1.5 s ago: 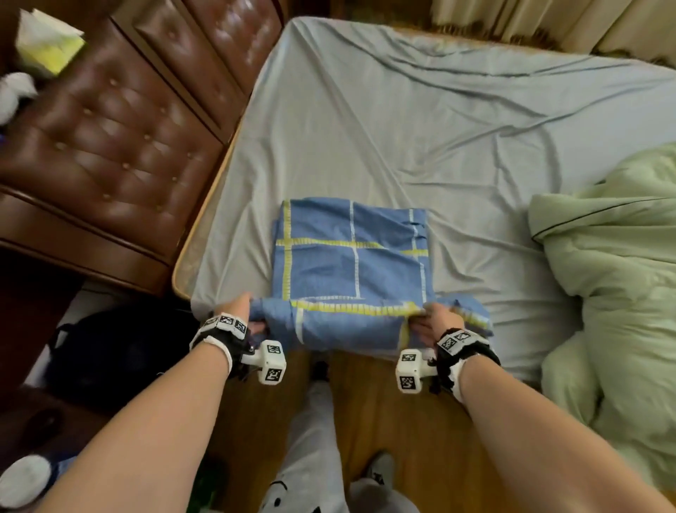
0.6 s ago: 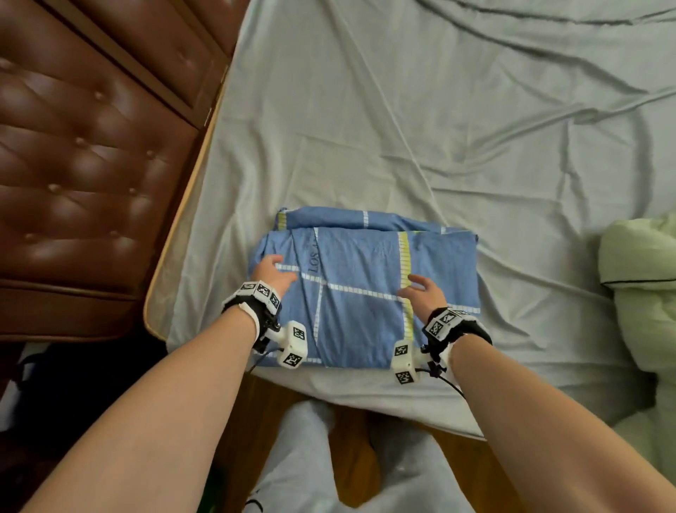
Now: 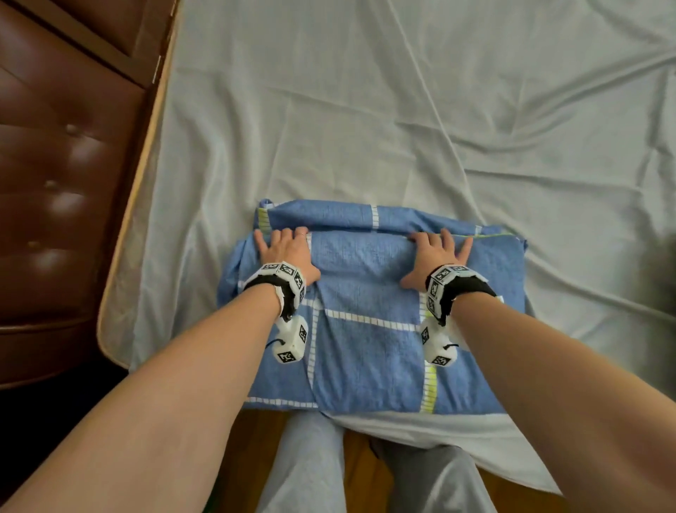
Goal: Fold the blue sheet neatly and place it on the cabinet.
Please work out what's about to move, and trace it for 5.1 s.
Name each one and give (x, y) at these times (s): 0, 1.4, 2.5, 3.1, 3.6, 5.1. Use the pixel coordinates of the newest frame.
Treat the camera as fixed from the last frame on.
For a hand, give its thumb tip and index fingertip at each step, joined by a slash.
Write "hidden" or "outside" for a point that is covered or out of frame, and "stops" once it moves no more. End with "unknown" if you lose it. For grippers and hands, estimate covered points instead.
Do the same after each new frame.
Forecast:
blue checked sheet: (370, 307) (380, 274) (393, 276) (277, 278) (287, 269) (287, 269)
left hand: (313, 270)/(305, 237) (325, 285)/(314, 222) (400, 291)/(400, 304) (228, 274)/(207, 274) (234, 298)/(263, 235) (250, 368)/(244, 289)
right hand: (407, 281)/(413, 241) (418, 291)/(448, 238) (428, 356)/(428, 309) (213, 368)/(215, 327) (273, 365)/(306, 301) (288, 360)/(310, 297)

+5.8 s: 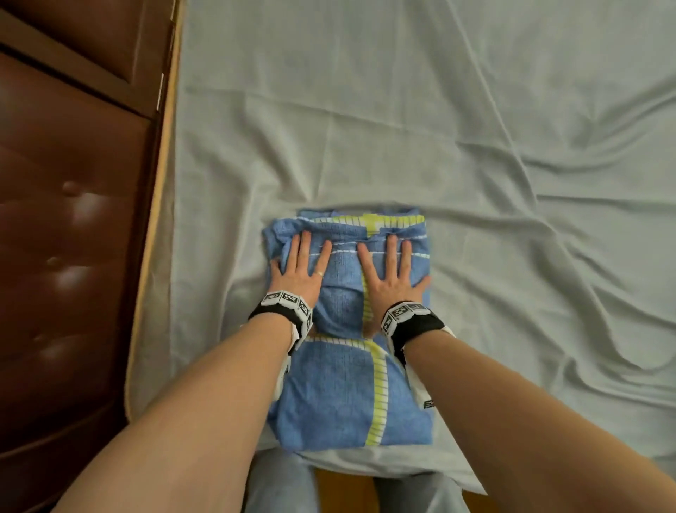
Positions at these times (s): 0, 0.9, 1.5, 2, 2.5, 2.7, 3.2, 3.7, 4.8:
blue checked sheet: (351, 328) (349, 333) outside hidden hidden hidden hidden hidden hidden
left hand: (318, 311)/(324, 240) (322, 340)/(272, 284) outside unknown
right hand: (367, 323)/(367, 243) (372, 372)/(409, 348) outside unknown

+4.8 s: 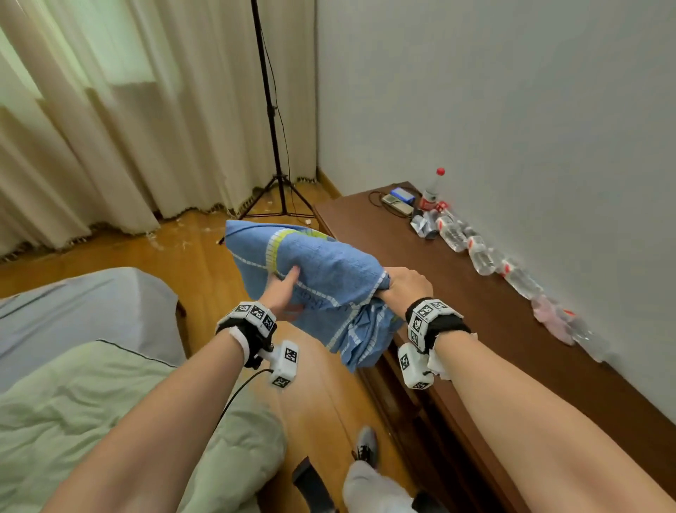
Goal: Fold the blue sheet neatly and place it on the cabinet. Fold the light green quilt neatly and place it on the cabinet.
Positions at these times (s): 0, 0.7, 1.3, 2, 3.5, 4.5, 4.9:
blue checked sheet: (317, 286) (369, 175) (363, 171) (376, 176) (376, 176) hidden hidden
left hand: (300, 262)/(286, 262) (356, 179)/(354, 177) (347, 202)/(347, 208) (339, 217)/(361, 212) (390, 257)/(402, 274) outside outside
right hand: (374, 292)/(376, 292) (385, 205)/(402, 205) (375, 216)/(373, 224) (369, 248)/(394, 228) (378, 295)/(397, 311) (129, 444)/(92, 477) outside

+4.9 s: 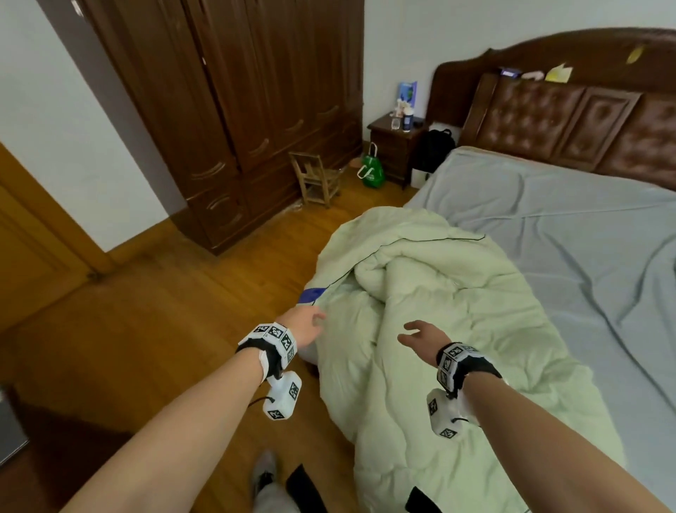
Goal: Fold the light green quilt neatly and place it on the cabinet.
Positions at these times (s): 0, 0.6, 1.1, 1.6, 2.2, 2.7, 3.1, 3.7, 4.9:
light green quilt: (444, 328) (444, 328) (442, 310) (434, 340) (429, 272) (437, 247) (472, 227) (481, 203) (535, 350)
left hand: (320, 326)/(327, 317) (241, 225)/(247, 219) (287, 187)/(296, 186) (343, 183)/(351, 186) (386, 129)/(387, 132) (444, 103)/(441, 106) (490, 78)/(487, 82) (516, 76)/(525, 78) (372, 136)/(371, 145)
right hand: (396, 338)/(403, 330) (292, 242)/(310, 250) (327, 224)/(347, 237) (356, 222)/(358, 233) (400, 109)/(406, 115) (426, 110)/(438, 122) (481, 102)/(482, 106) (504, 90)/(517, 93) (346, 136)/(344, 144)

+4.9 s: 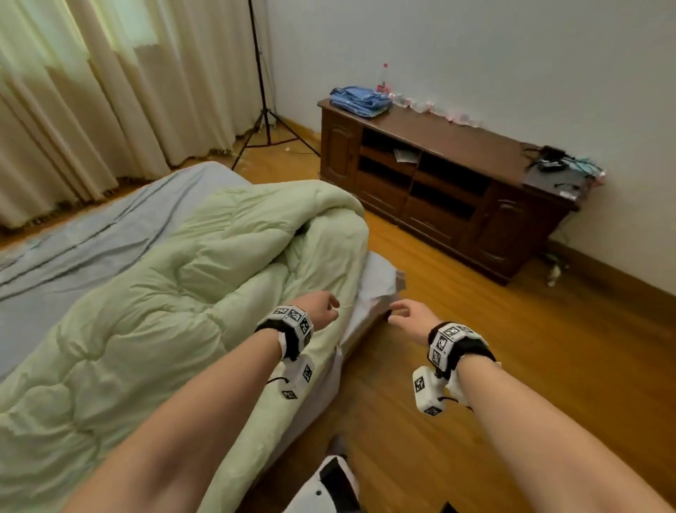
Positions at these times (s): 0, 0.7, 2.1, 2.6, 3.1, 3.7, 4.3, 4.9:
light green quilt: (180, 307) (180, 307) (313, 185) (350, 186) (242, 322) (242, 322) (242, 322) (283, 204)
left hand: (335, 314)/(338, 307) (368, 201)/(361, 199) (353, 170)/(346, 173) (396, 191)/(383, 190) (427, 207)/(412, 209) (402, 151)/(392, 155) (343, 147)/(334, 154) (311, 183)/(298, 193)
right hand: (390, 319)/(390, 309) (413, 214)/(410, 209) (374, 168)/(362, 145) (404, 167)/(405, 162) (458, 205)/(440, 209) (414, 144)/(405, 145) (341, 135)/(338, 140) (293, 182)/(292, 186)

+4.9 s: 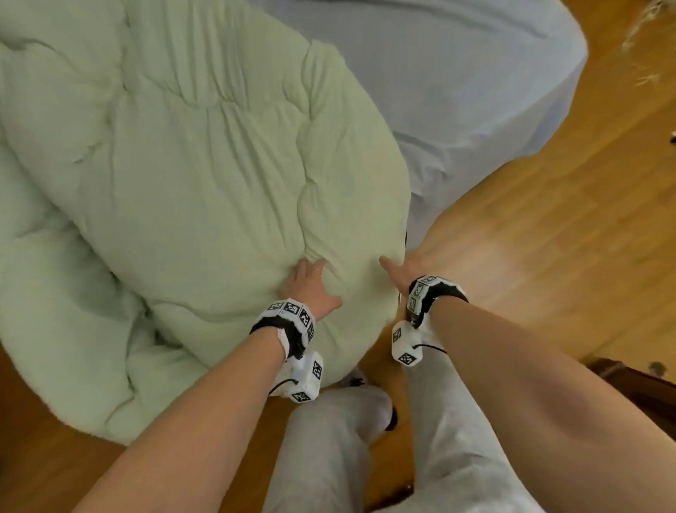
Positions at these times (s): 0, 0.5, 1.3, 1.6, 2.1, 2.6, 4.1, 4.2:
light green quilt: (180, 201) (173, 142) outside outside outside outside outside outside
left hand: (339, 300)/(321, 260) (390, 272)/(335, 235) outside outside outside outside outside unknown
right hand: (375, 253)/(405, 255) (371, 222)/(379, 230) outside outside outside outside outside outside

